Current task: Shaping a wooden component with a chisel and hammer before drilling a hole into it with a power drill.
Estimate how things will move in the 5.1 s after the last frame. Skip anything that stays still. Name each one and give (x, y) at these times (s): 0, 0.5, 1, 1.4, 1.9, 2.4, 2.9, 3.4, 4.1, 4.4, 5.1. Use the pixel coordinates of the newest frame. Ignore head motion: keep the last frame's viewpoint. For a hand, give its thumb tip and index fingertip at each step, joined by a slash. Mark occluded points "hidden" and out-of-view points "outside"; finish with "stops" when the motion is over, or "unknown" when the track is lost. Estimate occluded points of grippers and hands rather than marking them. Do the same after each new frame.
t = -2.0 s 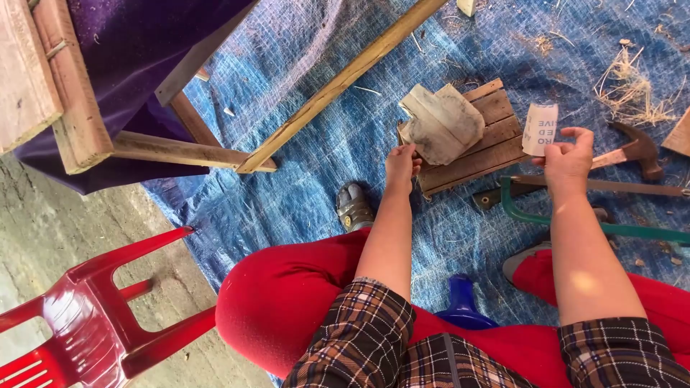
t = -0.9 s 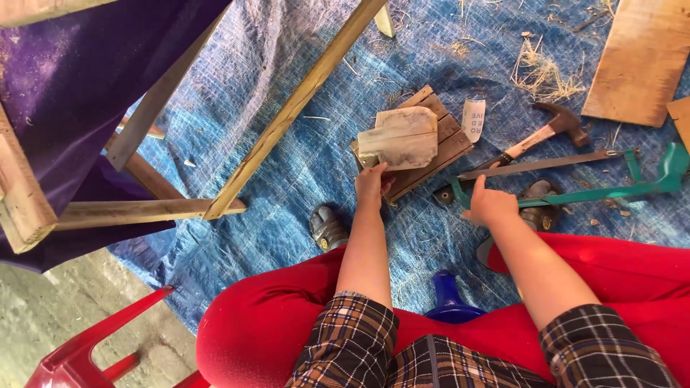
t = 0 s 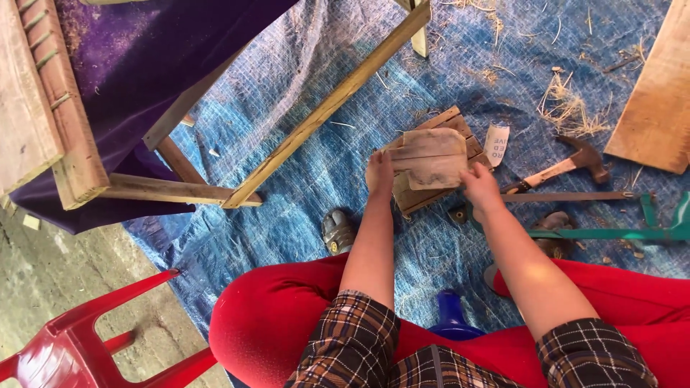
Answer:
flat paddle-shaped wooden piece: (430, 158) (501, 108) (500, 105) (491, 123) (506, 116) (478, 103) (499, 121) (425, 132) (431, 169) (431, 169) (418, 165)
chisel with dark handle: hidden hidden hidden hidden hidden hidden hidden (383, 204) (383, 204) (378, 188) (377, 188)
left hand: (387, 152)/(381, 151) (431, 117)/(422, 98) (426, 113)/(423, 101) (402, 103)/(426, 103) (438, 107)/(428, 116) (414, 116)/(400, 81) (447, 118)/(439, 112) (432, 151)/(438, 134) (385, 214)/(371, 210) (395, 214)/(379, 212) (399, 213)/(386, 207)
right hand: (460, 171)/(470, 165) (550, 132)/(569, 107) (552, 135)/(573, 105) (535, 142)/(566, 93) (488, 166)/(624, 91) (615, 129)/(603, 87) (574, 119)/(554, 120) (536, 131)/(513, 133) (517, 182)/(515, 182) (487, 189)/(489, 171) (438, 186)/(443, 182)

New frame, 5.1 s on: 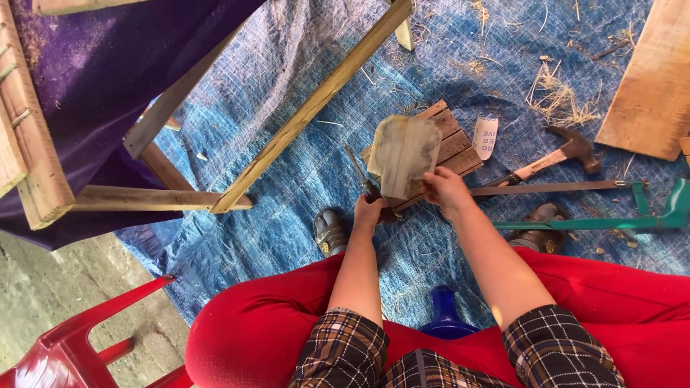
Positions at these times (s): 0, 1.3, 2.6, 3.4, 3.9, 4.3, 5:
flat paddle-shaped wooden piece: (403, 153) (524, 55) (498, 66) (415, 152) stops
chisel with dark handle: (363, 178) hidden hidden (369, 172) (358, 169) (426, 178) (429, 131)
left hand: (388, 202)/(375, 197) (389, 137)/(367, 130) (411, 84)/(369, 63) (390, 202)/(382, 206) (371, 184)/(371, 180) (415, 172)/(424, 179) (419, 185)/(401, 165)
right hand: (423, 173)/(428, 169) (517, 115)/(524, 104) (496, 123)/(502, 118) (419, 187)/(422, 191) (423, 189)/(426, 182) (414, 169)/(413, 154) (412, 130)/(418, 128)

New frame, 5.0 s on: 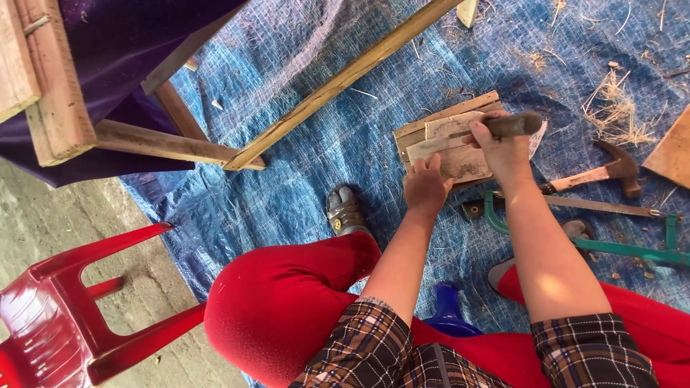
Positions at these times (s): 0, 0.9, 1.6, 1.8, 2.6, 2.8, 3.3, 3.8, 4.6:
flat paddle-shaped wooden piece: (453, 149) (477, 157) stops
chisel with dark handle: (496, 128) (490, 101) (491, 120) (487, 119) (456, 110) (458, 110) (451, 113) (435, 116) (467, 122)
claw hammer: (580, 179) (580, 179) (580, 179) (580, 179) (580, 179) (586, 170) (618, 130) (637, 142) (524, 155)
left hand: (451, 181)/(436, 156) (413, 139)/(413, 115) (445, 156)/(448, 140) (475, 136)/(474, 86) (484, 110)/(472, 104) (484, 112)/(476, 104) (475, 120)/(465, 121) (461, 121)/(455, 118) (490, 127)/(475, 127)
right hand: (468, 122)/(475, 121) (467, 109)/(472, 104) (462, 122)/(474, 119) (459, 124)/(478, 120) (548, 166)/(583, 167) (562, 167)/(601, 181) (621, 119)/(617, 125) (646, 133)/(648, 115) (515, 159)/(531, 138)

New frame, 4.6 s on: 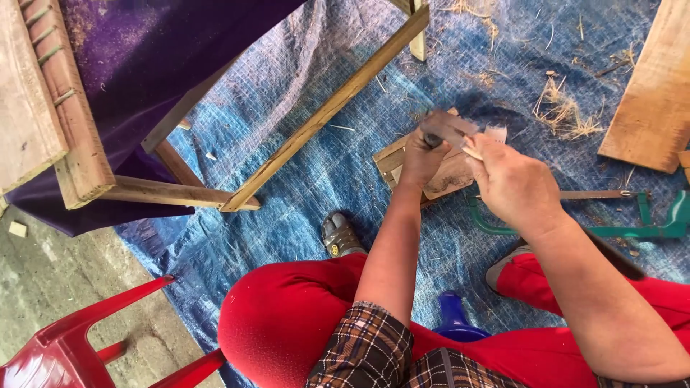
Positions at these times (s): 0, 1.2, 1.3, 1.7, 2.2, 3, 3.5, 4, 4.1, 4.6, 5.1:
chisel with dark handle: (432, 139) (428, 134) (430, 132) (425, 136) (438, 136) (406, 138) (412, 141) (414, 141) (417, 140) (363, 146) (367, 141)
claw hammer: (480, 156) (514, 146) (528, 147) (517, 152) (515, 137) (461, 194) (460, 195) (505, 133) (490, 146) (539, 148) (490, 164)
left hand: (452, 140)/(439, 142) (454, 137)/(446, 132) (452, 138)/(445, 136) (449, 141)/(439, 137) (457, 149)/(450, 142) (429, 143)/(424, 140) (434, 145)/(430, 141) (432, 145)/(428, 143) (434, 147)/(425, 147) (339, 128)/(334, 127) (316, 111)/(327, 117)
right hand: (473, 160)/(482, 141) (496, 159)/(500, 138) (503, 159)/(503, 136) (502, 162)/(505, 131) (504, 146)/(508, 138) (451, 184)/(459, 181) (450, 186)/(453, 185) (504, 142)/(493, 127) (485, 156)/(477, 152) (518, 137)/(517, 122) (458, 174)/(471, 136)

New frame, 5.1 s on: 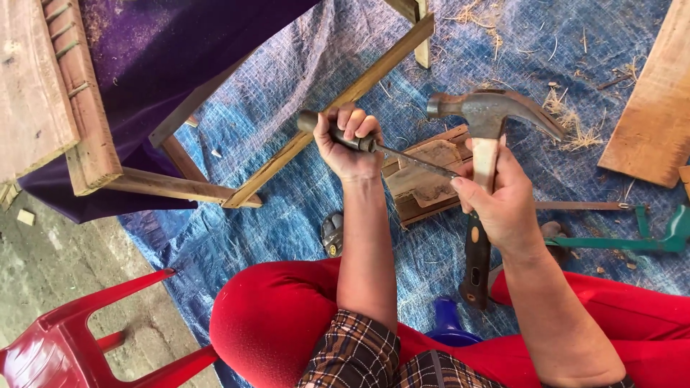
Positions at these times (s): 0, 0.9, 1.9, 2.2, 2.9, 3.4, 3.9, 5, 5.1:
chisel with dark handle: (369, 144) (403, 138) (411, 136) (423, 140) (423, 141) (416, 146) (429, 142) (395, 176) (394, 175)
claw hammer: (484, 172) (522, 149) (505, 145) (492, 140) (470, 151) (512, 96) (481, 150) (549, 177) (549, 187)
left hand: (320, 114)/(330, 120) (411, 137)/(409, 127) (426, 145)/(418, 128) (435, 150)/(428, 132) (438, 150)/(431, 136) (432, 152)/(422, 131) (440, 153)/(437, 143) (421, 168)/(423, 165) (418, 165)/(421, 164)
right hand: (457, 180)/(471, 144) (503, 147)/(511, 144) (499, 147)/(492, 130) (490, 153)/(488, 120) (467, 163)/(468, 130) (507, 108)/(509, 77) (484, 162)/(488, 143) (541, 179)/(549, 172) (518, 168)/(526, 155)

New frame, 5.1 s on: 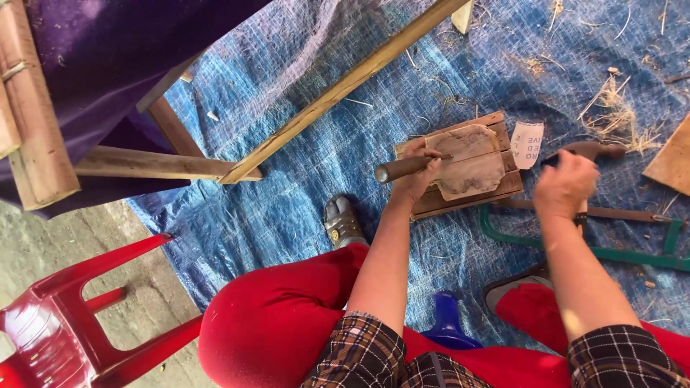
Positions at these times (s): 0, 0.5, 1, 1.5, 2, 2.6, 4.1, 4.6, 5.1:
flat paddle-shaped wooden piece: (464, 162) (457, 170) (422, 215) (462, 169) (427, 191) (434, 185) (424, 201) stops
chisel with dark handle: (410, 167) (399, 164) (359, 179) (418, 138) (377, 165) (392, 161) (424, 173) (428, 177) (426, 179)
small slatted wooden stool: (464, 165) (464, 165) (464, 165) (480, 103) (496, 88) stops
left hand: (439, 159)/(442, 157) (430, 162)/(431, 159) (389, 190)/(388, 188) (432, 157)/(433, 160) (392, 168)/(394, 159) (420, 159)/(417, 158) (393, 170)/(401, 151) (399, 173)/(408, 156) (405, 177)/(417, 156)
right hand: (551, 169)/(562, 155) (474, 178)/(499, 162) (452, 204)/(454, 216) (492, 146)/(497, 140) (453, 174)/(454, 176) (447, 154)/(470, 149) (421, 176)/(423, 165) (428, 183)/(431, 171) (424, 185)/(427, 172)

